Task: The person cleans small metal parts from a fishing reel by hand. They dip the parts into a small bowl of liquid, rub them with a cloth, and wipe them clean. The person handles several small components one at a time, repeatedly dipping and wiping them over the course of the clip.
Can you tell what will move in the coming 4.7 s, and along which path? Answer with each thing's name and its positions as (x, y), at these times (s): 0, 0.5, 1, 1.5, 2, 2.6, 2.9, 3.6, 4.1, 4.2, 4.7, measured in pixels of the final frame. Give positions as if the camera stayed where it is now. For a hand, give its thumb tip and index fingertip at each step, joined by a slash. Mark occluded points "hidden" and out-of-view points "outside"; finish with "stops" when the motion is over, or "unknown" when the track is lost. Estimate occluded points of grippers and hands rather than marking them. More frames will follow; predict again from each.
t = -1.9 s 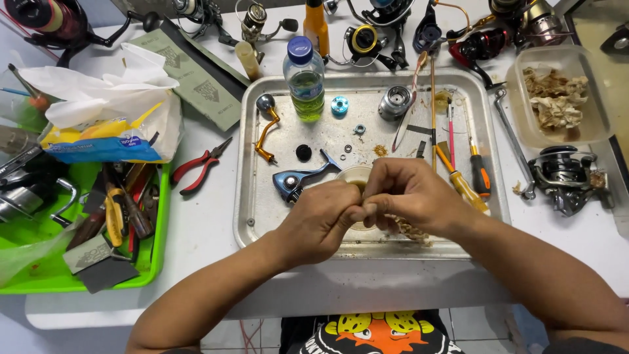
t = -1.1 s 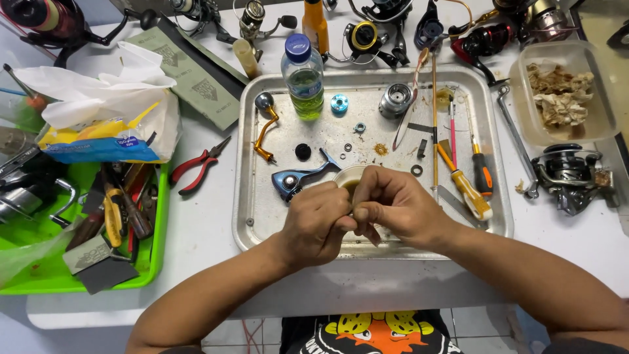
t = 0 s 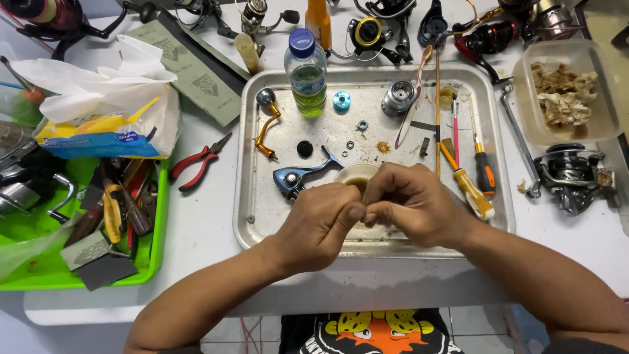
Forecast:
small metal sleeve: hidden (345, 193) hidden hidden hidden (364, 207) (364, 197) (374, 202) (373, 223) (371, 220) hidden
left hand: (363, 201)/(353, 227) (330, 180)/(344, 213) (356, 189)/(352, 219) (366, 205)/(353, 231) (368, 221)/(351, 209) (378, 215)/(360, 209) (378, 204)/(371, 199) (372, 198)/(386, 210) (374, 224)/(386, 226) (378, 226)/(378, 225) (373, 204)/(364, 237)
right hand: (362, 213)/(367, 209) (379, 187)/(379, 184) (363, 208)/(365, 195) (363, 216)/(365, 212) (358, 203)/(359, 204) (368, 205)/(371, 205) (374, 193)/(375, 197) (378, 201)/(381, 199) (377, 219)/(380, 215) (376, 218)/(376, 213) (385, 215)/(383, 213)

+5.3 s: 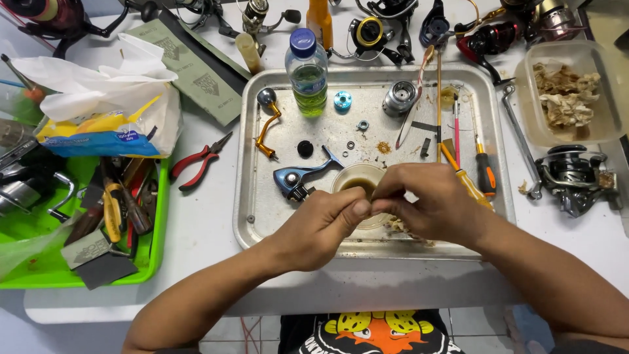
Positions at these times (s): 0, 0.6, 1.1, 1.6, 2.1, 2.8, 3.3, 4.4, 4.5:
small metal sleeve: hidden (368, 223) (369, 218) (370, 213) (371, 208) (369, 209) hidden hidden hidden
left hand: (367, 199)/(356, 230) (373, 232)/(354, 220) (362, 202)/(354, 240) (366, 200)/(367, 231) (362, 195)/(360, 230) (363, 195)/(357, 230) (369, 218)/(363, 230) (360, 193)/(347, 233) (361, 194)/(351, 231)
right hand: (368, 204)/(375, 199) (365, 220)/(368, 225) (375, 212)/(381, 213) (362, 216)/(369, 207) (373, 208)/(372, 201) (375, 209)/(369, 204) (374, 214)/(374, 210) (365, 205)/(363, 212) (367, 204)/(364, 206)

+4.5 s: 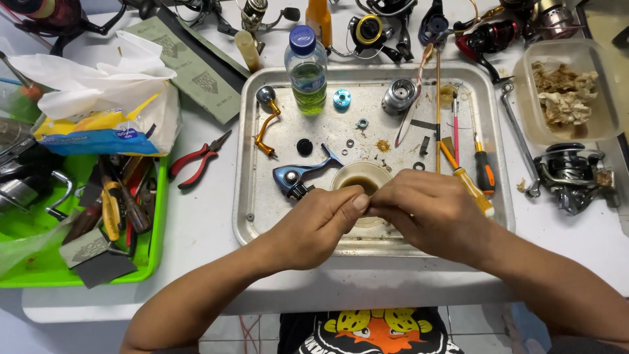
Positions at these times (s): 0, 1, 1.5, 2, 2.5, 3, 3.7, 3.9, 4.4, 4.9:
left hand: (363, 192)/(352, 229) (368, 213)/(367, 229) (371, 213)/(364, 235) (360, 198)/(352, 225) (363, 188)/(356, 220) (364, 192)/(356, 216) (361, 188)/(356, 215) (365, 205)/(358, 220) (362, 187)/(359, 216) (359, 180)/(366, 210)
right hand: (369, 202)/(366, 204) (367, 219)/(369, 220) (370, 216)/(381, 207) (368, 200)/(382, 194) (371, 196)/(385, 192) (362, 196)/(375, 193) (370, 190)/(383, 188) (362, 202)/(366, 214) (364, 195)/(370, 196) (364, 189)/(373, 186)

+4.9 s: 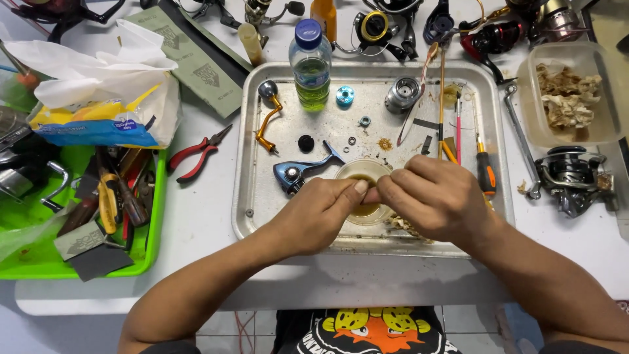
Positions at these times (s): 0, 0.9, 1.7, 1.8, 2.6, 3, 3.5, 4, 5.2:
small metal sleeve: hidden hidden (371, 190) (370, 193) (361, 184) (370, 188) (378, 203) (382, 193) hidden
crumpled stained tissue: (406, 226) (406, 226) (406, 226) (406, 226) (406, 226) (406, 226) (406, 226) (418, 197) (387, 195)
small dark sandpaper scrap: hidden (369, 221) (382, 207) (381, 211) (419, 187) hidden hidden hidden hidden
left hand: (364, 177)/(370, 209) (365, 191)/(358, 222) (360, 182)/(373, 209) (362, 180)/(375, 210) (352, 172)/(363, 211) (363, 177)/(364, 212) (378, 199)/(366, 228) (384, 202)/(394, 198) (377, 189)/(380, 214)
right hand: (368, 187)/(377, 184) (357, 201)/(362, 214) (374, 192)/(374, 169) (372, 194)/(368, 177) (416, 184)/(417, 177) (400, 191)/(400, 173) (404, 201)/(397, 182) (427, 199)/(434, 198) (390, 204)/(386, 198)

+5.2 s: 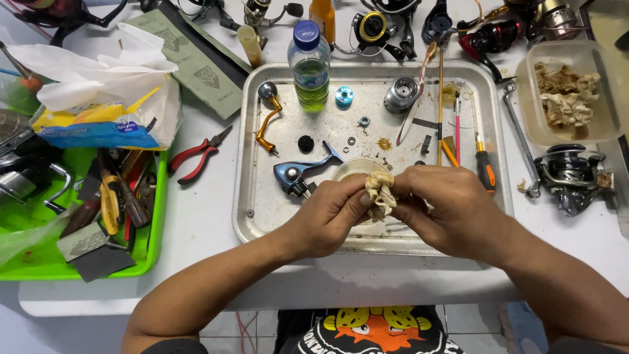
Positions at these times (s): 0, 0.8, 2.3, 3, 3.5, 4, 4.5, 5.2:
crumpled stained tissue: (380, 192) (376, 183) (363, 183) (375, 172) (367, 184) (365, 171) (361, 172) (371, 168)
left hand: (374, 188)/(378, 213) (371, 199)/(358, 200) (371, 203)/(359, 192) (361, 196)/(370, 171) (369, 195)/(363, 184) (343, 168)/(347, 144) (364, 179)/(360, 168) (362, 181)/(363, 171)
right hand: (388, 203)/(384, 198) (399, 184)/(389, 203) (371, 208)/(373, 201) (385, 175)/(378, 182) (372, 190)/(366, 194) (379, 165)/(369, 182) (377, 167)/(367, 189) (381, 161)/(372, 192)

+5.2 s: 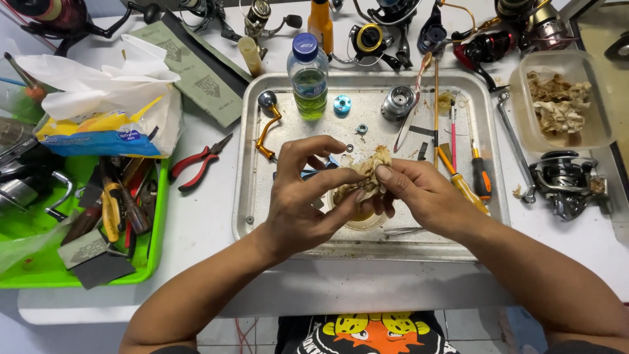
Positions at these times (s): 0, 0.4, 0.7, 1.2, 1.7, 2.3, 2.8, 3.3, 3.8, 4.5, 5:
small metal sleeve: hidden (347, 172) (345, 168) (345, 166) (352, 181) (371, 195) (372, 202) (373, 210) (374, 218) hidden hidden
crumpled stained tissue: (368, 177) (453, 154) (429, 214) (406, 210) stops
left hand: (360, 188)/(361, 178) (349, 174)/(343, 167) (348, 171)/(340, 163) (350, 169)/(343, 165) (354, 184)/(351, 172) (369, 207)/(364, 177) (370, 208)/(368, 196) (363, 206)/(362, 194) (377, 219)/(372, 205) (360, 203)/(353, 192) (355, 209)/(344, 198)
right hand: (379, 168)/(370, 199) (465, 134)/(472, 162) (435, 216)/(450, 212) (408, 154)/(408, 139) (382, 171)/(378, 161) (375, 191)/(371, 191) (367, 203)/(360, 197) (371, 203)/(360, 201) (375, 205)/(370, 211) (367, 226)/(359, 232) (372, 248)/(360, 238)

